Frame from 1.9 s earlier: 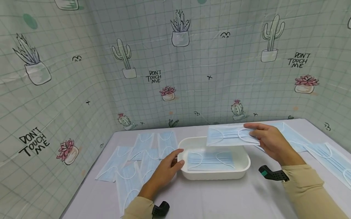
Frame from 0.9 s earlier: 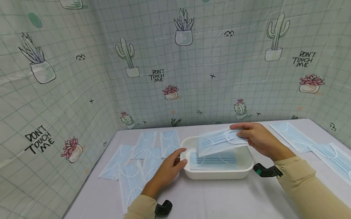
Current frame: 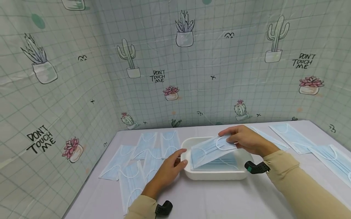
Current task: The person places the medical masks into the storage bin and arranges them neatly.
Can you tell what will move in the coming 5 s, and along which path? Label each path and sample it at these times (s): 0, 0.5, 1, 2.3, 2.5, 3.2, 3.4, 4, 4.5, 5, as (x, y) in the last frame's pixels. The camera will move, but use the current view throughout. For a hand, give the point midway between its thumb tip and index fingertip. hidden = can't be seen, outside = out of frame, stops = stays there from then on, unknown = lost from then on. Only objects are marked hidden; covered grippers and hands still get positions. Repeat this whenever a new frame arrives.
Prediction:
light blue medical mask: (214, 151) (213, 152) (213, 154) (213, 158) stops
right hand: (223, 138) (221, 139) (223, 143) (223, 148) (222, 147) (224, 147) (225, 146) (227, 139) (242, 133) (254, 132)

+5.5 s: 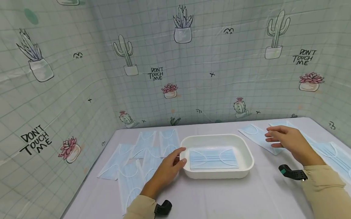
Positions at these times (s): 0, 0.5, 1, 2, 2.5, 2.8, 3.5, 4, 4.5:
light blue medical mask: (261, 138) (261, 138) (261, 138) (261, 138) (264, 138) (265, 138) (266, 137) (268, 136) (270, 137)
right hand: (267, 130) (280, 132) (285, 133) (279, 143) (279, 143) (280, 143) (281, 140) (282, 135) (283, 135)

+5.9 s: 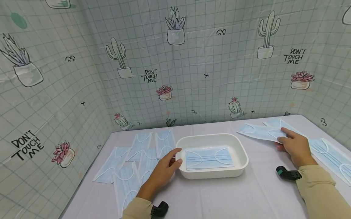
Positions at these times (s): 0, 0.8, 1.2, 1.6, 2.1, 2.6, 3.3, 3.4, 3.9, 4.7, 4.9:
light blue medical mask: (262, 133) (264, 133) (265, 130) (264, 129) (264, 126) (259, 125) (251, 120) (250, 120) (241, 120) (231, 124) (230, 126)
right hand: (281, 132) (282, 132) (283, 131) (282, 130) (280, 128) (275, 124) (267, 120) (265, 119) (257, 118) (247, 119) (246, 119)

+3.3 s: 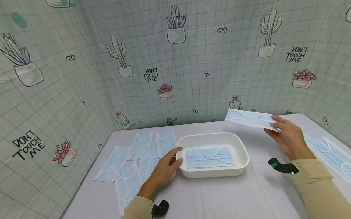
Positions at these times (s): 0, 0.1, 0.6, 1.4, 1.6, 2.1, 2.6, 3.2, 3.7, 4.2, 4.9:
light blue medical mask: (252, 119) (251, 119) (242, 119) (231, 124) (230, 125) (226, 128) (221, 135) (213, 143) (209, 146) (206, 146) (208, 152)
right hand: (268, 119) (266, 118) (258, 117) (248, 118) (247, 118) (242, 122) (235, 125) (225, 131) (221, 133) (219, 136) (219, 141)

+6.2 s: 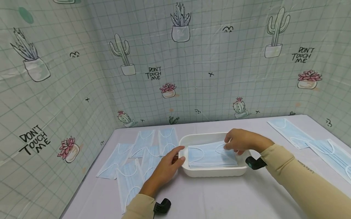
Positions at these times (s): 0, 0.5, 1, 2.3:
right hand: (225, 146) (226, 141) (235, 131) (294, 136)

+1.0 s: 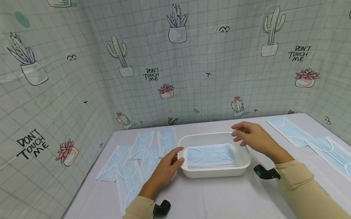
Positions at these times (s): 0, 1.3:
right hand: (233, 130) (292, 135)

